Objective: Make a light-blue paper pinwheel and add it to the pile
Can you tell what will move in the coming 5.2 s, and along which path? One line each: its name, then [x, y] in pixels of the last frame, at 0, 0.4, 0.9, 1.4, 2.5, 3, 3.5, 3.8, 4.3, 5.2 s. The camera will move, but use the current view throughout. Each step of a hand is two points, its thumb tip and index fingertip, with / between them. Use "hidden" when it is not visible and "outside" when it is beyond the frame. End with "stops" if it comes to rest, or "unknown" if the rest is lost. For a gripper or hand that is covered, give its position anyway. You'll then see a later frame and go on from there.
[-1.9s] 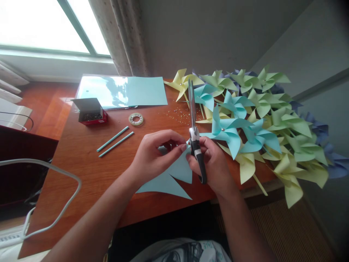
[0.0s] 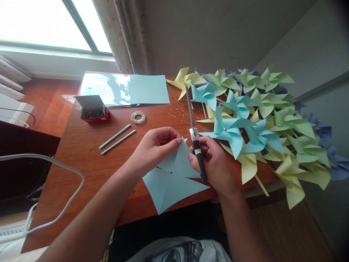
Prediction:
light-blue paper square with diagonal cuts: [171, 172] [166, 167] [162, 163] [163, 162] [170, 159] [173, 142] [162, 139] [158, 151] [166, 165] [164, 159]
black-and-white scissors: [194, 135] [195, 132] [194, 136] [190, 138] [179, 128] stops
left hand: [186, 141]/[182, 145] [181, 136]/[178, 140] [172, 132]/[170, 137] [176, 133]/[174, 138] [174, 133]/[173, 136] [161, 119]/[157, 122] [155, 117]/[146, 112] [167, 126]/[164, 127] [182, 142]/[181, 147] [181, 134]/[178, 137]
right hand: [187, 158]/[193, 149] [185, 155]/[194, 147] [200, 155]/[205, 146] [201, 155]/[203, 146] [187, 129]/[186, 135] [203, 123]/[200, 127] [193, 127]/[191, 134] [201, 122]/[195, 129] [183, 133]/[182, 133] [184, 136]/[177, 135]

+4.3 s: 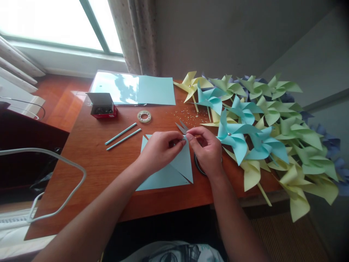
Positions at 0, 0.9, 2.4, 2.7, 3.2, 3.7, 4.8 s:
left hand: [186, 143]/[185, 148] [186, 136]/[183, 138] [187, 139]/[185, 142] [186, 139]/[185, 142] [185, 140]/[185, 142] stops

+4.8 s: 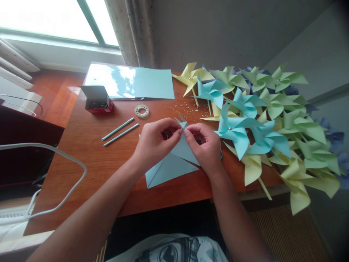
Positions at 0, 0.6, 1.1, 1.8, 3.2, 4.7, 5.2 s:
black-and-white scissors: [183, 122] [183, 122] [183, 122] [183, 122] [201, 132] [194, 135] [194, 123]
left hand: [181, 133]/[182, 135] [180, 133]/[182, 133] [181, 131]/[183, 133] [188, 133]/[187, 137] [181, 125]/[180, 128] [183, 131]/[183, 132] [185, 131]/[182, 129]
right hand: [186, 132]/[184, 134] [187, 131]/[183, 132] [190, 130]/[184, 131] [187, 131]/[187, 133] [191, 149]/[195, 129] [190, 149]/[194, 131] [193, 147]/[199, 127]

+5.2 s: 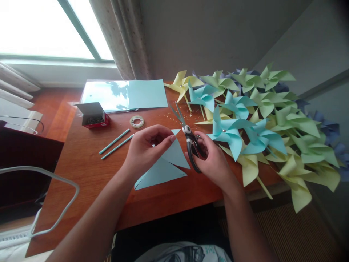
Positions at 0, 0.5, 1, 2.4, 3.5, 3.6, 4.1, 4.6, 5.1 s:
light-blue paper square with diagonal cuts: [162, 160] [160, 162] [159, 161] [162, 159] [162, 162] [162, 162] [173, 143] [175, 144] [165, 142]
black-and-white scissors: [187, 130] [188, 137] [187, 137] [177, 131] stops
left hand: [177, 139]/[175, 138] [177, 140]/[173, 140] [177, 139]/[171, 139] [172, 137]/[172, 136] [174, 140]/[173, 142] [173, 139]/[172, 141] [161, 128]/[161, 129] [165, 127]/[161, 122] [156, 123]/[151, 126]
right hand: [188, 153]/[193, 133] [194, 152]/[196, 139] [193, 154]/[195, 142] [175, 140]/[174, 138] [177, 139]/[177, 141] [178, 139]/[178, 141] [202, 128]/[201, 128] [201, 128]/[200, 129] [194, 130]/[194, 130]

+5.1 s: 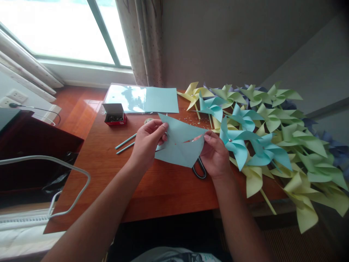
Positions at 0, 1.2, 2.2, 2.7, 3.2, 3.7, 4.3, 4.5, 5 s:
light-blue paper square with diagonal cuts: [177, 143] [170, 163] [171, 164] stops
left hand: [171, 125]/[166, 128] [184, 145]/[184, 148] [186, 141]/[185, 144] stops
right hand: [204, 136]/[204, 136] [187, 140]/[188, 140] [188, 142]/[186, 142] [189, 140]/[187, 138] [187, 141]/[186, 141] [187, 141]/[186, 141] [187, 141]/[186, 142] stops

